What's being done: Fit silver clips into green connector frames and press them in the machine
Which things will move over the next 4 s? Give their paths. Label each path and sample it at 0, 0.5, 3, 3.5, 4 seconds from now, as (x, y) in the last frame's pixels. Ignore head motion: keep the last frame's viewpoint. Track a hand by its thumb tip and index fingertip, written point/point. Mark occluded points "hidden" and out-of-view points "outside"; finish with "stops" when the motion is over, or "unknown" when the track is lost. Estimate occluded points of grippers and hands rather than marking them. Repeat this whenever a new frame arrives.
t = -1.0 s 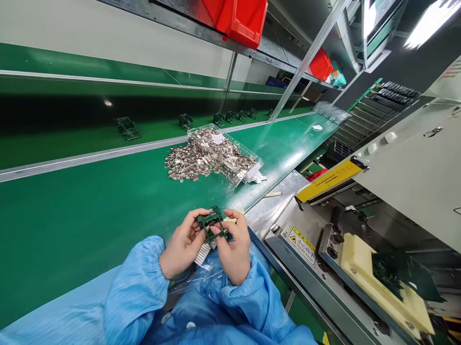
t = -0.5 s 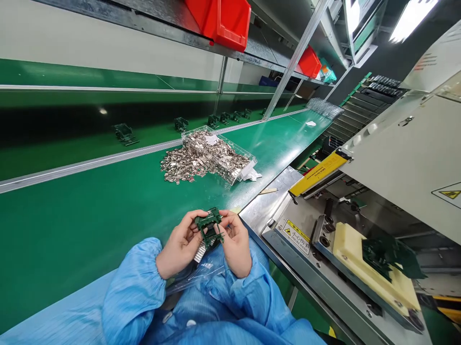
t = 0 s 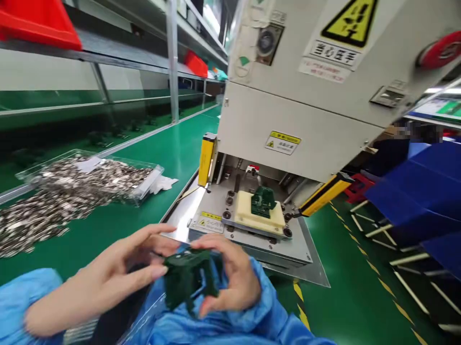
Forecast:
green connector frame: (192, 278) (305, 207) hidden hidden hidden
green connector frame: (262, 201) (261, 196) outside outside outside
left hand: (164, 259)/(173, 230) (270, 206)/(259, 178) outside unknown
right hand: (195, 333)/(196, 248) (298, 216)/(310, 200) (69, 207)/(67, 200) (49, 205)/(67, 198) (46, 205)/(51, 209)

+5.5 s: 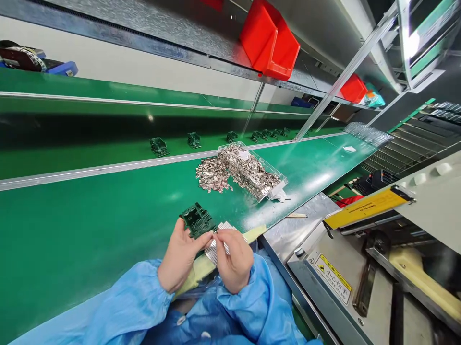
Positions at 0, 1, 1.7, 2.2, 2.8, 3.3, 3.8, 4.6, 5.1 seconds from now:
green connector frame: (197, 220) (189, 213) (189, 213) (189, 212) (200, 221) (209, 235) (212, 237) (208, 241) (212, 252)
left hand: (215, 232)/(200, 217) (203, 224)/(189, 214) (203, 223)/(190, 212) (202, 222)/(188, 211) (206, 231)/(198, 217) (209, 244)/(207, 224) (211, 246)/(211, 227) (212, 245)/(209, 231) (218, 257)/(213, 240)
right hand: (220, 239)/(213, 237) (213, 244)/(209, 240) (205, 249)/(203, 237) (204, 230)/(206, 234) (229, 232)/(226, 229) (221, 241)/(222, 235) (216, 243)/(224, 234) (213, 245)/(222, 238) (216, 256)/(228, 252)

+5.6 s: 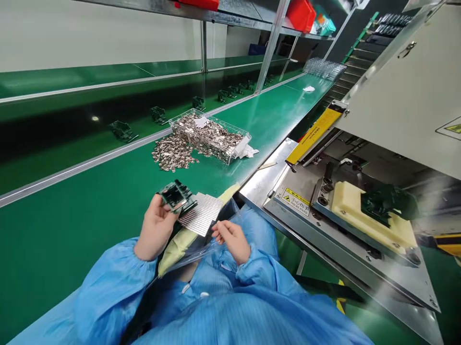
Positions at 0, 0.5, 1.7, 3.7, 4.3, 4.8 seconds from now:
green connector frame: (382, 204) (382, 204) (382, 204) hidden (264, 215) (115, 159)
green connector frame: (178, 197) (205, 187) (215, 201) (384, 202) stops
left hand: (187, 206)/(177, 195) (212, 193)/(204, 184) (210, 203)/(208, 190) unknown
right hand: (221, 217)/(216, 227) (213, 218)/(211, 231) (214, 200)/(213, 201) (444, 261)/(452, 251) outside/(439, 318) (262, 201)/(265, 200)

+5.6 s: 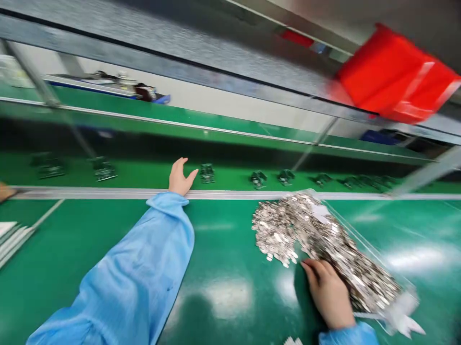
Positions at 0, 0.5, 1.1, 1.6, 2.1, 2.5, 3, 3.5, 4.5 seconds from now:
green connector frame: (104, 170) (104, 169) (204, 256) (228, 295) outside outside outside outside outside
left hand: (195, 172)/(186, 159) (118, 168)/(84, 160) (205, 270)/(200, 235) (232, 329)/(218, 273) outside outside outside outside outside
right hand: (306, 263)/(304, 264) (307, 268)/(306, 267) (338, 305)/(329, 305) outside outside outside outside outside outside

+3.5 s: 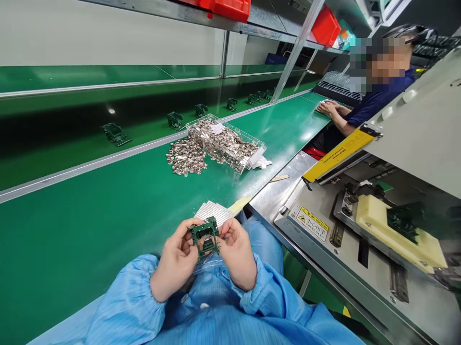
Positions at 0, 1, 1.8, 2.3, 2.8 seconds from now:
green connector frame: (205, 237) (221, 202) (217, 203) (222, 207) (222, 207)
left hand: (207, 241)/(204, 225) (225, 209)/(217, 196) (218, 208)/(212, 194) (220, 211)/(216, 197) (220, 214)/(215, 200)
right hand: (209, 239)/(222, 235) (224, 230)/(219, 242) (233, 234)/(232, 241) (224, 209)/(222, 211) (222, 207)/(227, 209)

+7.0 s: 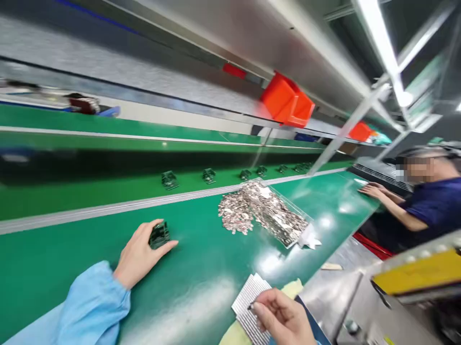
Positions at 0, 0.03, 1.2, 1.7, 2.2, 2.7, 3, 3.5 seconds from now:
green connector frame: (159, 235) (161, 237) (249, 312) (247, 318) (249, 328) outside (274, 284) (271, 290)
left hand: (173, 238)/(161, 219) (175, 243)/(161, 219) (254, 334)/(248, 293) (251, 324)/(247, 299) (259, 333)/(249, 308) outside/(273, 324) (281, 297)/(269, 274) (275, 300)/(268, 276)
right hand: (261, 303)/(259, 310) (261, 303)/(259, 310) (262, 325)/(261, 326) (258, 324)/(258, 322) (261, 330)/(266, 332) outside (286, 330)/(272, 337) (274, 334)/outside

